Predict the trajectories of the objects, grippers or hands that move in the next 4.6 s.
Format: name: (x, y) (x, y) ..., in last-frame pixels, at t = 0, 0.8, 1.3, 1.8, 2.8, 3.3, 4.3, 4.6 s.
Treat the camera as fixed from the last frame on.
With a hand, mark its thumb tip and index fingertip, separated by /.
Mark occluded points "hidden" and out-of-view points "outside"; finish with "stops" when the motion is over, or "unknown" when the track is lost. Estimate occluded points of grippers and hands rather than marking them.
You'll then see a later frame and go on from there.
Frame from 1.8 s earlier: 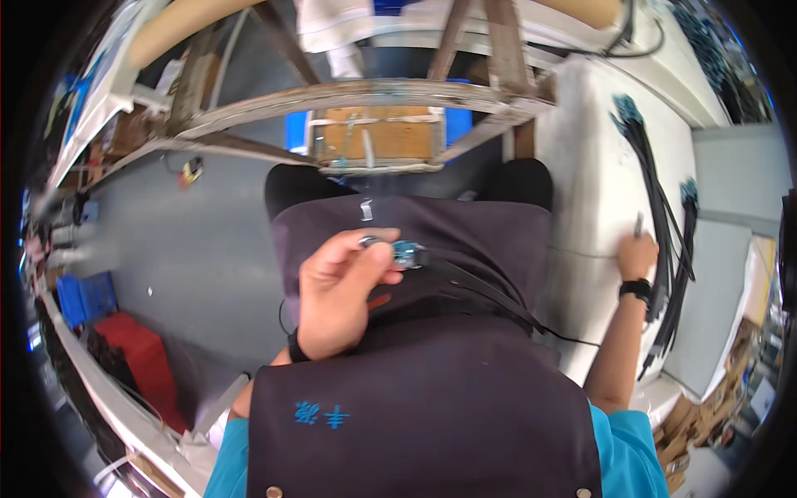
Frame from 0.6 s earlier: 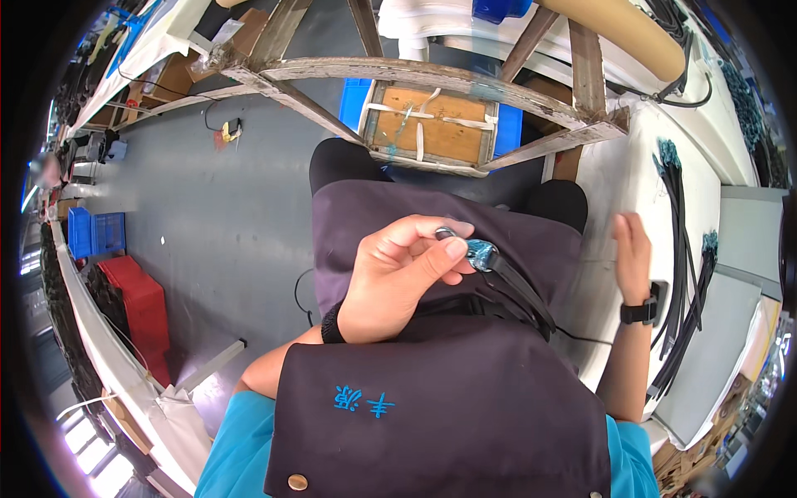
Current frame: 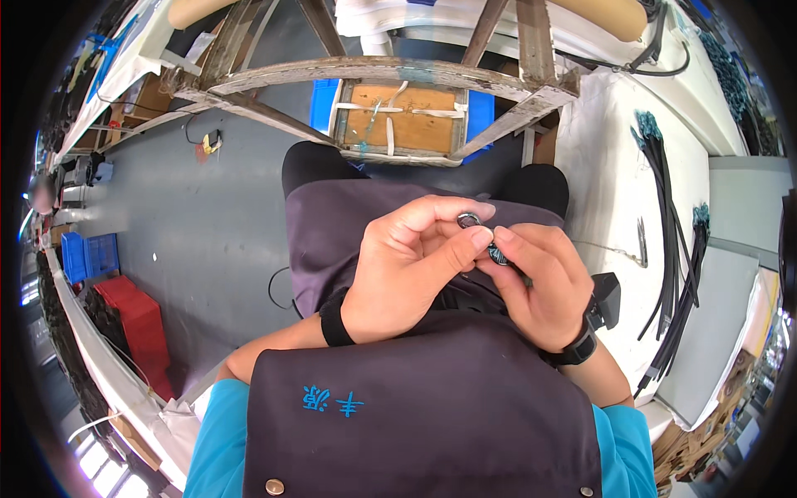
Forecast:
black strap with metal snap hook: (511, 266) (551, 281) (704, 375) (671, 174) hidden hidden hidden hidden
black strap with metal snap hook: hidden hidden (659, 44) (659, 44) (659, 44) (650, 48) (643, 261) (493, 230)
left hand: (478, 240)/(486, 212) (430, 217)/(455, 162) (421, 194)/(440, 186) unknown
right hand: (493, 267)/(500, 234) (561, 236)/(518, 247) unknown

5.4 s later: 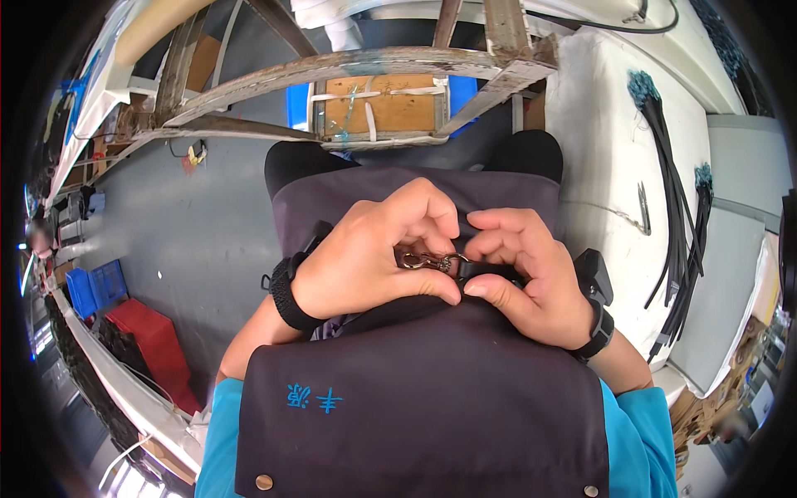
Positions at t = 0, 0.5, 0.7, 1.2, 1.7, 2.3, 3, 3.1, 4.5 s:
black strap with metal snap hook: (479, 269) (471, 268) (470, 271) (459, 261) (487, 248) (479, 212) (480, 226) (482, 225) (426, 187)
left hand: (454, 298)/(449, 231) (436, 278)/(434, 252) (426, 272)/(416, 244) (421, 263)/(420, 240) (427, 256)/(430, 225) (344, 142)/(341, 107) (397, 89)/(377, 50) (397, 92)/(383, 59) (366, 226)/(375, 205)
right hand: (468, 295)/(470, 224) (462, 292)/(454, 253) (470, 295)/(469, 283) (457, 301)/(452, 223) (459, 265)/(467, 226) (453, 228)/(464, 202) (468, 237)/(474, 218) (468, 238)/(474, 219) (411, 197)/(418, 176)

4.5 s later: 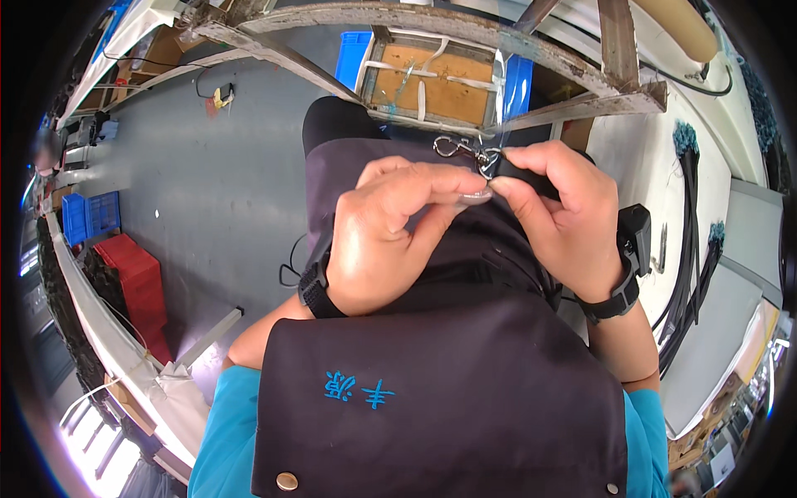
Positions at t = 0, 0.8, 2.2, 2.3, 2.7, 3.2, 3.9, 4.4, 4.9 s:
black strap with metal snap hook: (521, 174) (510, 205) (533, 209) (535, 199) (522, 197) (529, 196) (536, 197) (510, 196) (546, 249)
left hand: (440, 198)/(462, 179) (477, 178)/(463, 151) (509, 145)/(510, 151) (506, 148)/(509, 154) (493, 187)/(499, 172) (490, 154)/(499, 156) (485, 169)/(502, 152) (477, 183)/(487, 169) (450, 185)/(455, 178)
right hand: (502, 181)/(516, 163) (491, 219)/(505, 195) (521, 220)/(534, 197) (525, 208)/(537, 192) (522, 187)/(543, 210) (524, 205)/(539, 196) (523, 213)/(538, 183) (517, 171)/(507, 209) (665, 252)/(682, 246)

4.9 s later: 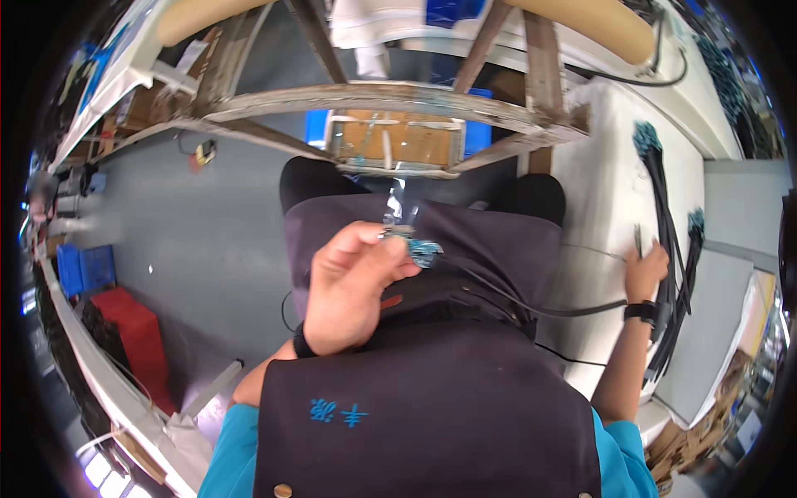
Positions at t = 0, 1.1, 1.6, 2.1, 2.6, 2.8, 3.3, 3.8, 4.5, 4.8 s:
black strap with metal snap hook: (488, 284) (458, 288) (502, 296) (507, 283) (488, 292) (502, 307) (515, 320) (712, 339) (656, 163) hidden
small metal thread snips: (639, 243) (475, 228) (600, 247) (641, 254) stops
left hand: (392, 243)/(396, 235) (399, 266)/(397, 252) (443, 258)/(446, 248) (462, 265)/(468, 237) (464, 278)/(460, 260) (464, 283)/(464, 273) (466, 303)/(464, 281) (441, 259)/(448, 189) (426, 237)/(430, 200) (435, 229)/(434, 200)
right hand: (638, 250)/(654, 240) (494, 220)/(484, 244) (621, 233)/(639, 217) (482, 275)/(490, 250) (490, 272)/(474, 269) (487, 262)/(472, 287) (480, 270)/(457, 300) (773, 301)/(775, 282) (654, 167)/(658, 155) (634, 155)/(642, 145)

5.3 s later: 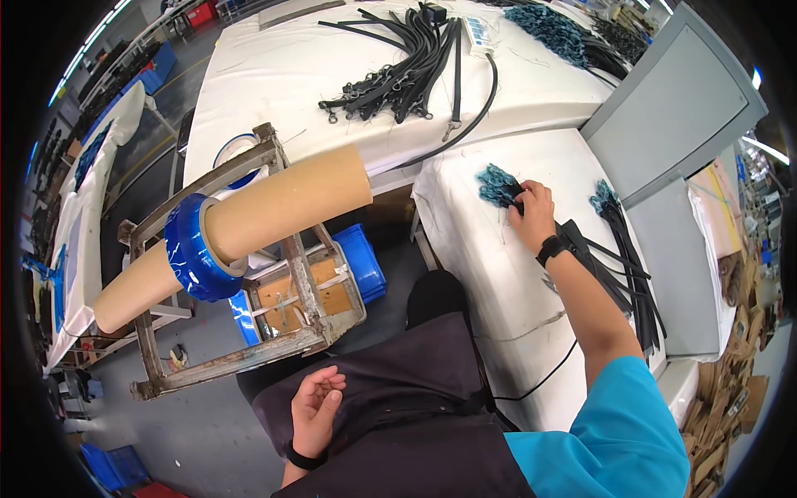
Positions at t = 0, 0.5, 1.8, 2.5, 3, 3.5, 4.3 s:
black strap with metal snap hook: (457, 75) (457, 75) (457, 75) (457, 75) (459, 69) (528, 50) (380, 399)
left hand: (338, 392)/(334, 370) (339, 394)/(334, 373) (342, 390)/(336, 369) (342, 385)/(338, 365) (337, 380)/(332, 361) (326, 385)/(321, 364) (352, 419)/(346, 394)
right hand: (514, 211)/(518, 200) (512, 209)/(516, 202) (499, 209)/(500, 203) (488, 201)/(510, 166) (471, 116)/(452, 103) (558, 8)/outside (361, 417)/(370, 407)

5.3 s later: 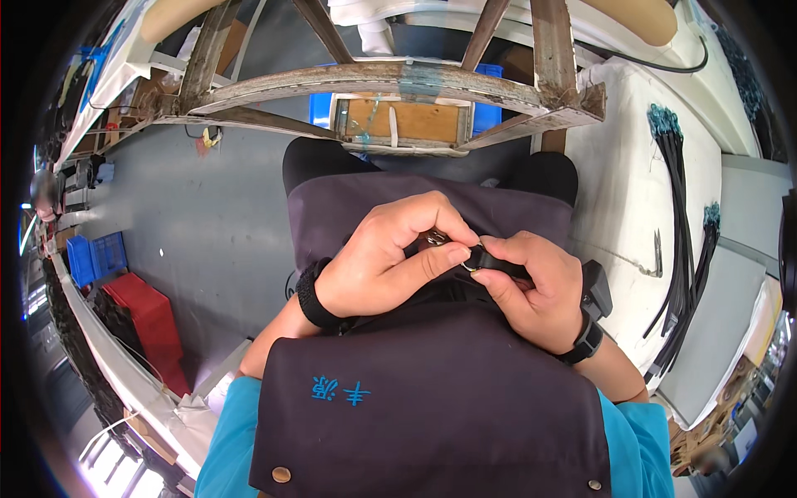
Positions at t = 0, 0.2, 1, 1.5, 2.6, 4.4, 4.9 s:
black strap with metal snap hook: (496, 261) (511, 241) (465, 199) (464, 199) (467, 226) (497, 221) (503, 226)
left hand: (455, 250)/(465, 234) (414, 190)/(419, 148) (423, 233)/(421, 219) (417, 239)/(414, 219) (444, 181)/(453, 165) (442, 181)/(450, 170) (451, 228)/(459, 189)
right hand: (480, 274)/(490, 246) (487, 253)/(498, 225) (445, 213)/(445, 178) (451, 213)/(450, 185) (456, 243)/(463, 216) (478, 229)/(484, 207) (489, 191)/(481, 228)

